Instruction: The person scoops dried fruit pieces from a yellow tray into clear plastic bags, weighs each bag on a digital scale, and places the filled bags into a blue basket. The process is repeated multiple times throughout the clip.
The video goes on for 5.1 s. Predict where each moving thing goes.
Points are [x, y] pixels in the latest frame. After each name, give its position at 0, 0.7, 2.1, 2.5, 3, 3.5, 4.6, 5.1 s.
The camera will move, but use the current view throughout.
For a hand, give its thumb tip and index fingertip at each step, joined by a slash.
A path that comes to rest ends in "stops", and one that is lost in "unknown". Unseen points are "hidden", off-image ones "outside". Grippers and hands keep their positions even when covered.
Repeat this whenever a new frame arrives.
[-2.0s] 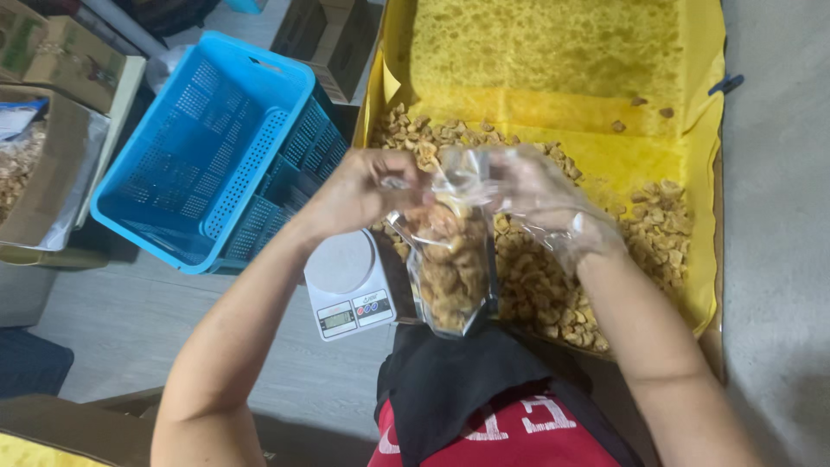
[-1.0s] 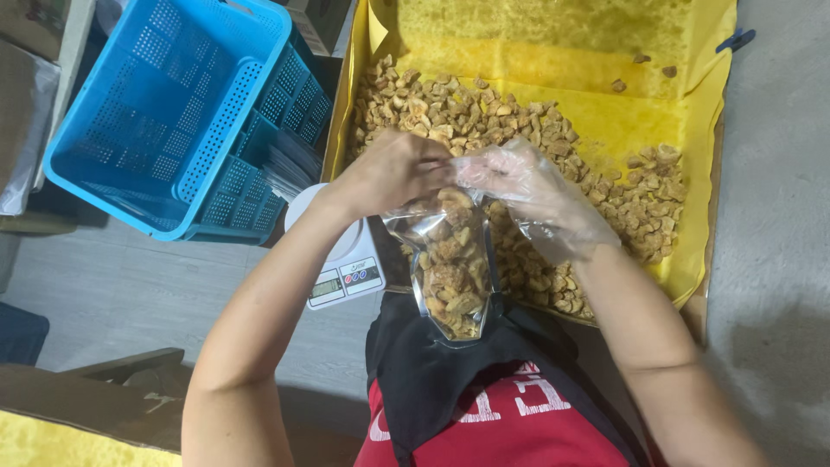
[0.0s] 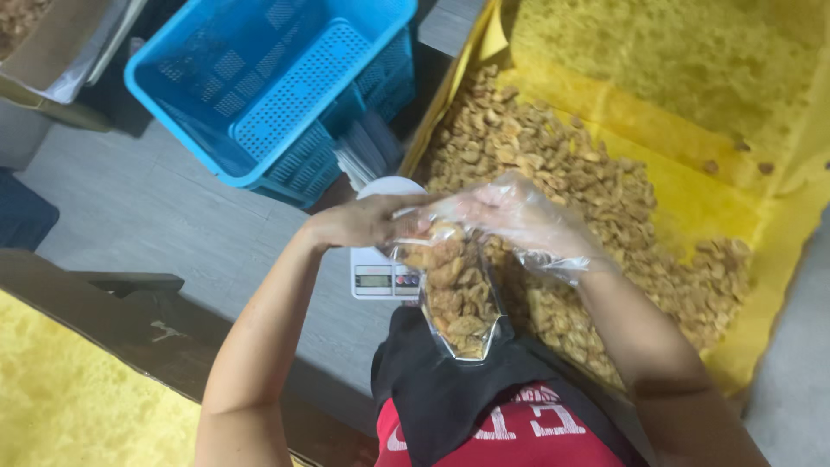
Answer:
clear plastic bag of dried fruit: [453, 283] [296, 85] hidden hidden hidden hidden hidden hidden
clear plastic pouch: hidden hidden hidden hidden hidden [365, 127] [606, 222] [551, 210]
left hand: [427, 227]/[440, 195] [285, 87]/[285, 59] [514, 223]/[532, 212] [416, 149]/[426, 149] [367, 177]/[359, 177] [371, 154]/[374, 156] [582, 253]/[588, 246] [526, 221]/[544, 175]
right hand: [455, 219]/[435, 211] [430, 106]/[430, 107] [437, 154]/[439, 124] [478, 191]/[492, 157] [498, 209]/[504, 185] [507, 212]/[512, 198] [589, 255]/[581, 251] [570, 190]/[560, 202]

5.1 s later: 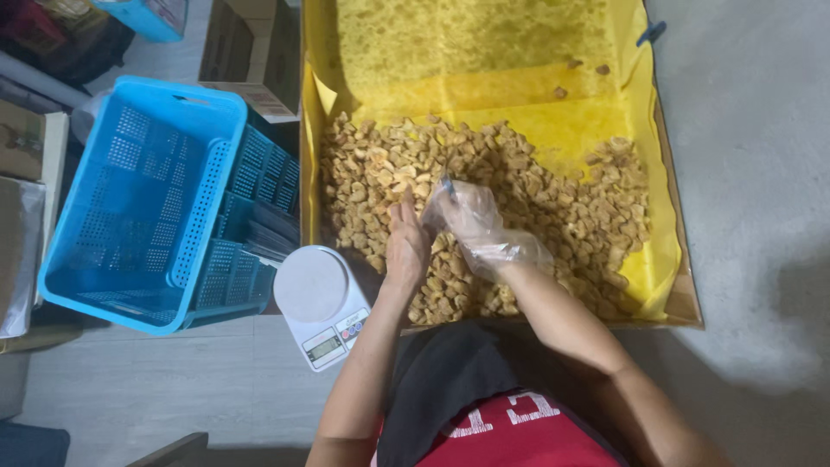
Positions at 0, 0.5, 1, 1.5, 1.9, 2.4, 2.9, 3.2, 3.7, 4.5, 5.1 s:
clear plastic pouch: [437, 205] [433, 200] [451, 179] [454, 182] [454, 187] [456, 192] [460, 194] [473, 180] [437, 182] [434, 201] [475, 209]
left hand: [428, 223]/[414, 182] [376, 198]/[374, 191] [381, 182]/[373, 166] [377, 184]/[380, 178] [385, 190]/[396, 182] [389, 196]/[395, 188] [371, 183]/[388, 190] [422, 193]/[424, 181] [409, 186]/[436, 155] [406, 220]/[414, 175] [465, 230]/[453, 188]
right hand: [436, 183]/[439, 195] [473, 193]/[475, 192] [504, 190]/[498, 192] [500, 181]/[490, 169] [496, 190]/[490, 180] [508, 192]/[501, 184] [512, 187]/[509, 180] [489, 182]/[476, 173] [584, 212]/[588, 197] [626, 225]/[594, 226] [598, 136]/[530, 130]

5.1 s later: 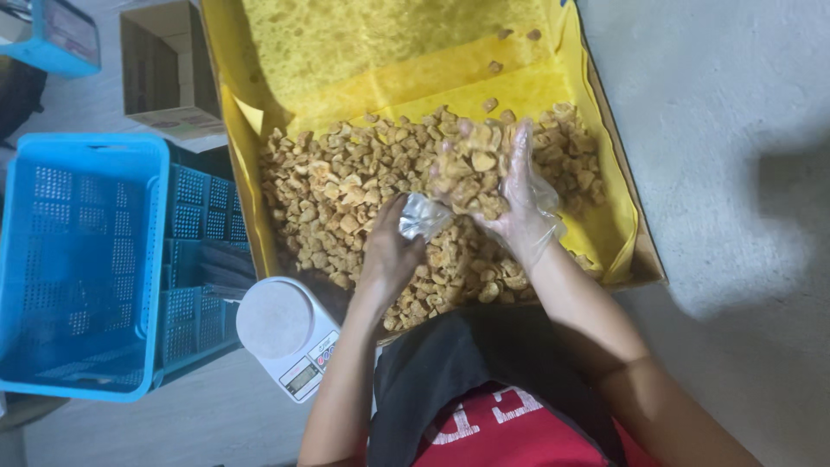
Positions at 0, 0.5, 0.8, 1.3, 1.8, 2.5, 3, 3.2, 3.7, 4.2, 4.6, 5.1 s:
clear plastic pouch: [423, 218] [404, 213] [403, 210] [376, 209] [353, 251] [359, 241] [360, 236] [376, 226] [391, 211] [383, 207] [341, 242] [342, 238]
handful of dried fruit pieces: [472, 169] [426, 158] [402, 157] hidden hidden hidden hidden hidden hidden hidden hidden hidden
handful of dried fruit pieces: hidden hidden hidden hidden hidden hidden [472, 214] [465, 182] [390, 183] hidden hidden hidden
left hand: [415, 241]/[398, 199] [417, 230]/[389, 185] [411, 230]/[382, 184] [379, 225]/[366, 185] [340, 266]/[336, 213] [346, 260]/[341, 218] [353, 259]/[343, 210] [372, 251]/[363, 199] [400, 223]/[368, 184] [375, 226]/[371, 186] [329, 245]/[337, 206] [316, 255]/[322, 220]
right hand: [530, 128]/[463, 127] [416, 159]/[398, 133] [423, 156]/[381, 138] [428, 157]/[393, 141] [463, 155]/[467, 140] [468, 226]/[466, 185] [465, 223]/[467, 194] [458, 179]/[453, 146] [387, 181]/[382, 134] [442, 140]/[426, 123] [557, 214]/[562, 212] [547, 231]/[561, 234]

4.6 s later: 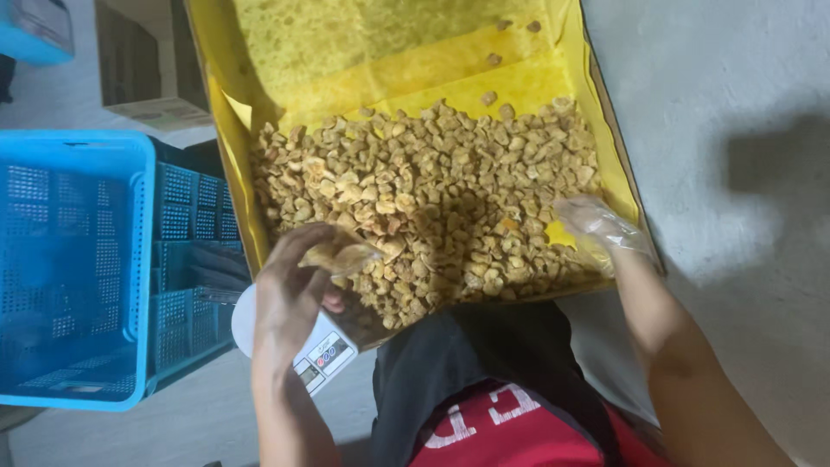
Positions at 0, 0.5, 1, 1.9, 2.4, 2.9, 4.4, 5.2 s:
clear plastic pouch: [341, 254] [341, 247] [356, 253] [349, 233] [344, 229] [362, 236] [347, 277] [344, 274]
left hand: [329, 257]/[335, 217] [315, 266]/[321, 230] [325, 268]/[328, 232] [327, 259]/[324, 219] [322, 256]/[317, 222] [339, 268]/[336, 216] [331, 292]/[328, 256] [331, 292]/[333, 242]
right hand: [554, 215]/[558, 212] [544, 231]/[558, 234] [514, 201]/[497, 202] [527, 95]/[526, 96] [495, 94]/[502, 96] [484, 194]/[481, 175] [465, 233]/[466, 193] [477, 235]/[477, 228]

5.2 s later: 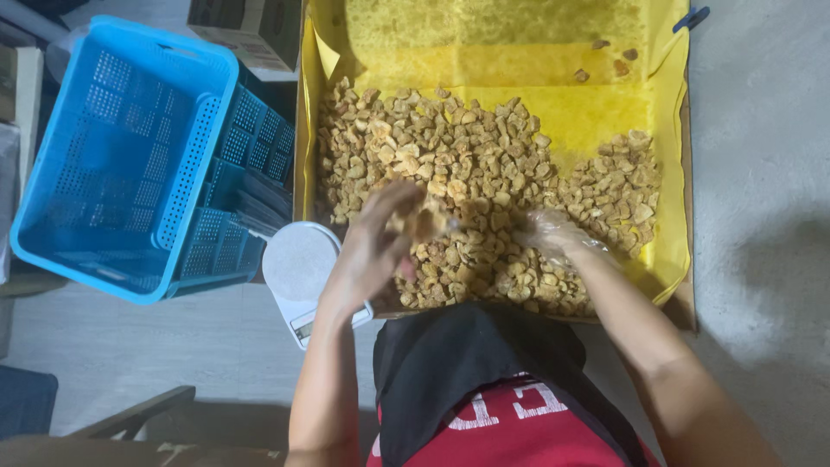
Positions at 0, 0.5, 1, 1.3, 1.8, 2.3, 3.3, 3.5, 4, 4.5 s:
clear plastic pouch: [423, 223] [417, 213] [408, 214] [404, 220] [327, 234] [247, 265] [254, 225] [288, 166] [373, 109] [411, 115]
left hand: [406, 237]/[420, 191] [416, 221]/[425, 186] [397, 226]/[411, 192] [378, 231]/[393, 200] [298, 261]/[303, 215] [209, 286]/[198, 256] [228, 219]/[221, 225] [218, 143]/[208, 156] [324, 63]/[317, 72] [388, 105]/[375, 98]
right hand: [522, 234]/[524, 228] [451, 214]/[434, 203] [502, 163]/[491, 145] [516, 185]/[506, 168] [493, 196]/[487, 187] [450, 216]/[449, 202] [447, 217]/[446, 204] [418, 199]/[396, 189] [437, 163]/[407, 145] [449, 178]/[441, 158]

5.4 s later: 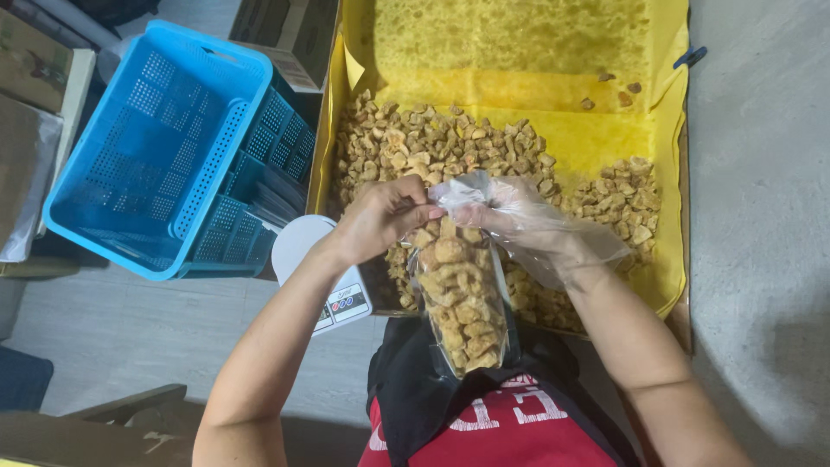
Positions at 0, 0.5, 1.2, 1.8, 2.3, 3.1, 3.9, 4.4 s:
clear plastic pouch: [460, 283] [469, 283] [474, 290] [477, 288] [438, 292] [175, 171] [267, 234] [247, 231]
left hand: [441, 213]/[425, 217] [455, 216]/[455, 174] [474, 195]/[480, 185] [443, 231]/[428, 225] [408, 219]/[422, 218] [160, 175]/[152, 149] [273, 216]/[266, 204] [310, 225]/[298, 224]
right hand: [458, 222]/[442, 206] [497, 211]/[479, 198] [497, 203]/[485, 196] [516, 208]/[505, 202] [477, 202]/[444, 181] [402, 167]/[406, 152] [355, 157]/[366, 156] [339, 164]/[349, 160]

